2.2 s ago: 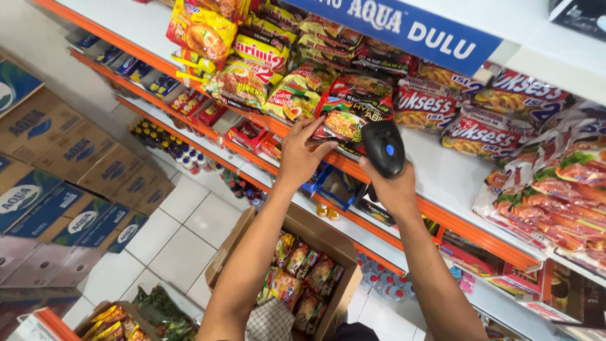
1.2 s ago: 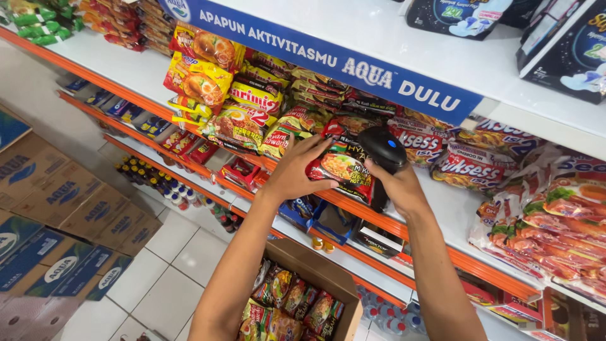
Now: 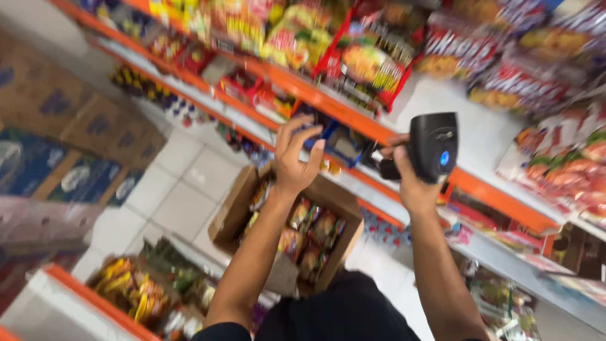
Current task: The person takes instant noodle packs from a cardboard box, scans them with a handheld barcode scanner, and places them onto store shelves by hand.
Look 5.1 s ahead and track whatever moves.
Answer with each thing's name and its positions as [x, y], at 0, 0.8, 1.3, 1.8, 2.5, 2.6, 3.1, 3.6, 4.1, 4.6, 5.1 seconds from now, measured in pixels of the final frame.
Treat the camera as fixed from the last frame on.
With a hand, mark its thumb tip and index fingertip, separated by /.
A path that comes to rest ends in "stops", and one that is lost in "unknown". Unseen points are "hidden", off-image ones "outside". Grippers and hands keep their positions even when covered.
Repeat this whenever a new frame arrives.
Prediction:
black handheld barcode scanner: [432, 148] [363, 234] [364, 231] [366, 229] [366, 208] [365, 210] [368, 211] [366, 211] [351, 244] [342, 246] [374, 208]
red and black Indomie noodle pack: [327, 227] [327, 227] [332, 221] [329, 222] [304, 235] [303, 239] [307, 238] [309, 237] [295, 226] [296, 222] [334, 226]
left hand: [321, 143]/[316, 132] [333, 243]/[328, 228] [345, 236]/[333, 233] [337, 233]/[328, 223] [326, 248]/[296, 222] [319, 244]/[289, 214] [318, 238]/[311, 221] [320, 243]/[312, 224] [308, 234]/[299, 215] [308, 235]/[297, 216] [329, 251]/[338, 231]
right hand: [398, 150]/[399, 140] [358, 236]/[352, 236] [357, 233]/[351, 233] [359, 233]/[353, 231] [350, 218]/[355, 210] [347, 222]/[353, 213] [350, 228]/[355, 216] [349, 229]/[353, 218] [344, 262]/[348, 254] [335, 266]/[336, 252] [359, 223]/[358, 207]

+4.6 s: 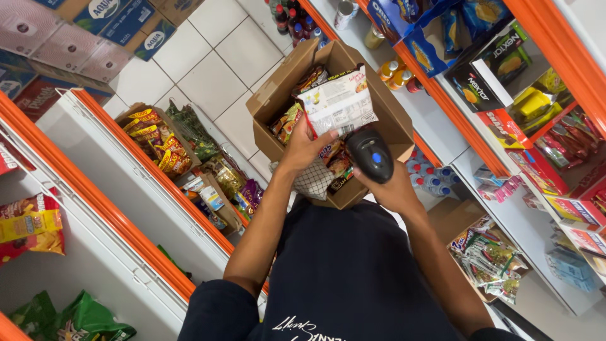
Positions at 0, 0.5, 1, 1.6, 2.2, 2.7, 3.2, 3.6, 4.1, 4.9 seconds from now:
black handheld barcode scanner: [370, 156] [425, 127] [456, 123] [605, 0] outside outside [507, 55] [374, 157] [373, 159] [376, 145]
red and black Indomie noodle pack: [338, 104] [383, 121] [389, 124] outside outside outside outside hidden hidden hidden
yellow-orange Mie Sedaap noodle pack: [323, 131] [323, 131] [323, 131] [323, 131] [323, 131] [323, 131] [323, 131] [323, 131] [316, 146] [352, 136]
left hand: [335, 133]/[328, 108] [358, 155]/[383, 132] [364, 125]/[368, 107] outside outside outside [399, 14]/[399, 8] [311, 148]/[310, 139] [329, 177]/[324, 142] [340, 156]/[355, 138]
right hand: [355, 174]/[360, 161] [400, 138]/[404, 121] [443, 136]/[433, 122] [536, 7]/outside outside outside [478, 56]/[536, 15] [361, 160]/[363, 157] [362, 163]/[362, 161] [362, 147]/[363, 146]

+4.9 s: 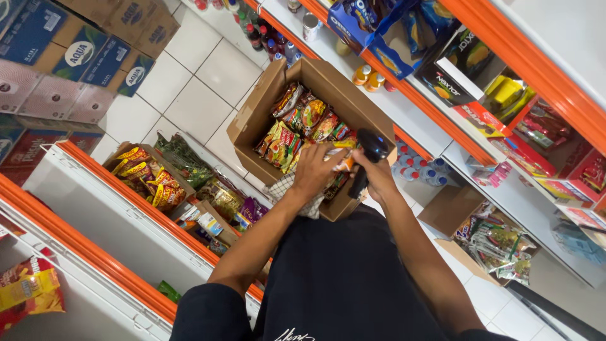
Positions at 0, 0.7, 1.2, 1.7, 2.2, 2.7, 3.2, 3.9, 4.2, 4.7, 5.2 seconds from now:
black handheld barcode scanner: [370, 149] [407, 154] [427, 171] [453, 193] [473, 215] [474, 213] [465, 221] [366, 204] [388, 186] [363, 160] [353, 144]
yellow-orange Mie Sedaap noodle pack: [339, 157] [348, 158] [370, 177] [413, 230] [489, 297] [488, 324] [479, 331] [315, 162] [261, 114] [278, 121] [247, 77]
left hand: [335, 168]/[346, 148] [331, 161]/[327, 136] [329, 151]/[324, 150] [347, 159]/[346, 160] [384, 196]/[372, 167] [401, 222]/[400, 198] [385, 214]/[385, 194] [315, 150]/[314, 135] [289, 132]/[284, 113] [284, 142]/[288, 114] [277, 106]/[277, 108]
right hand: [356, 153]/[357, 152] [384, 163]/[391, 154] [393, 171]/[409, 165] [416, 194]/[434, 186] [430, 220]/[451, 209] [435, 223]/[453, 210] [438, 228]/[438, 220] [347, 212]/[350, 196] [369, 186]/[372, 179] [329, 163]/[350, 154] [319, 148]/[348, 131]

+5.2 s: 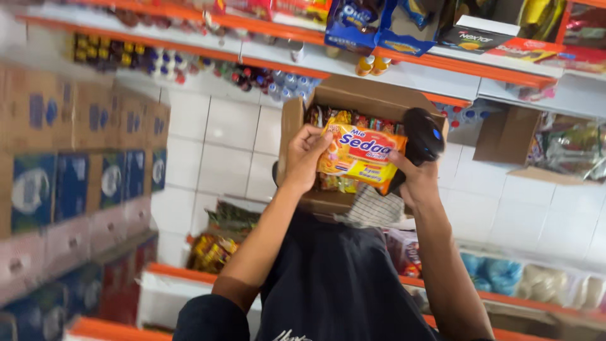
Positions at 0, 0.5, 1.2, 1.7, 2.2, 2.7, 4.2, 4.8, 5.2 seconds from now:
black handheld barcode scanner: [422, 138] [410, 155] [325, 81] outside outside outside outside [331, 167] [346, 179]
yellow-orange Mie Sedaap noodle pack: [362, 153] [336, 137] [225, 61] outside outside outside outside hidden hidden
left hand: [328, 137]/[327, 138] [305, 113]/[304, 118] [222, 82]/[224, 52] outside outside outside outside [306, 156]/[325, 142] [318, 158]/[320, 153]
right hand: [391, 158]/[409, 128] [376, 155]/[398, 143] [293, 94]/[311, 69] [99, 6]/outside outside outside outside [316, 173]/[330, 177] [334, 186]/[344, 185]

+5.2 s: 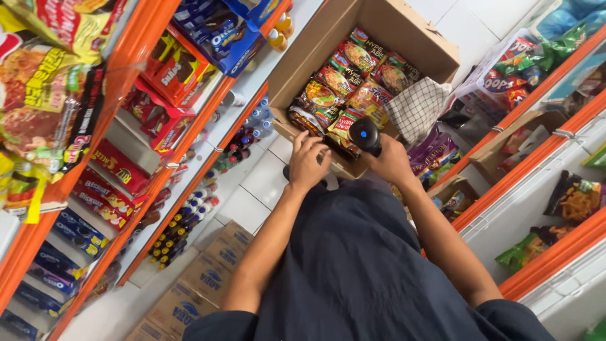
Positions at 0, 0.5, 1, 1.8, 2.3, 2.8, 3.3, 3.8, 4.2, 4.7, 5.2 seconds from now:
black handheld barcode scanner: [365, 136] [383, 117] [384, 120] [375, 104] [379, 102] [366, 122] [323, 144] [366, 103] [386, 97] [431, 40] [483, 15]
black Indomie fried noodle pack: [320, 99] [320, 99] [314, 99] [324, 93] [315, 122] [308, 115] [281, 94] [308, 74] [322, 65] [355, 74] [401, 79]
left hand: [329, 153]/[326, 148] [338, 132]/[336, 119] [329, 106]/[334, 83] [318, 119]/[301, 99] [298, 142]/[296, 121] [280, 137]/[287, 123] [267, 123]/[267, 110] [307, 97]/[303, 85] [326, 83]/[322, 73] [389, 100]/[372, 68] [370, 94]/[369, 81]
right hand: [365, 153]/[370, 141] [377, 129]/[375, 128] [378, 131]/[372, 128] [360, 114]/[365, 101] [344, 126]/[354, 107] [334, 138]/[352, 117] [314, 162]/[317, 153] [359, 126]/[362, 111] [386, 121]/[385, 104] [394, 82]/[407, 52] [452, 60]/[452, 32]

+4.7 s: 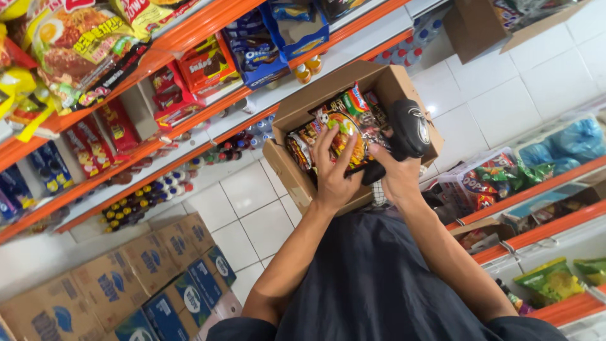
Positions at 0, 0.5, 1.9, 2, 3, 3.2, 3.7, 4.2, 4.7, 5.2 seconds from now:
black handheld barcode scanner: [408, 131] [450, 129] [545, 35] [539, 26] outside outside outside outside hidden hidden
black Indomie fried noodle pack: [347, 131] [383, 152] [466, 91] [461, 88] outside outside outside outside hidden hidden
left hand: [362, 162]/[356, 132] [351, 151]/[354, 141] [413, 102]/[413, 98] [406, 100]/[411, 100] outside outside outside outside unknown
right hand: [372, 150]/[389, 131] [419, 152]/[426, 132] [514, 60]/[521, 48] [511, 53]/[516, 40] outside outside outside outside unknown

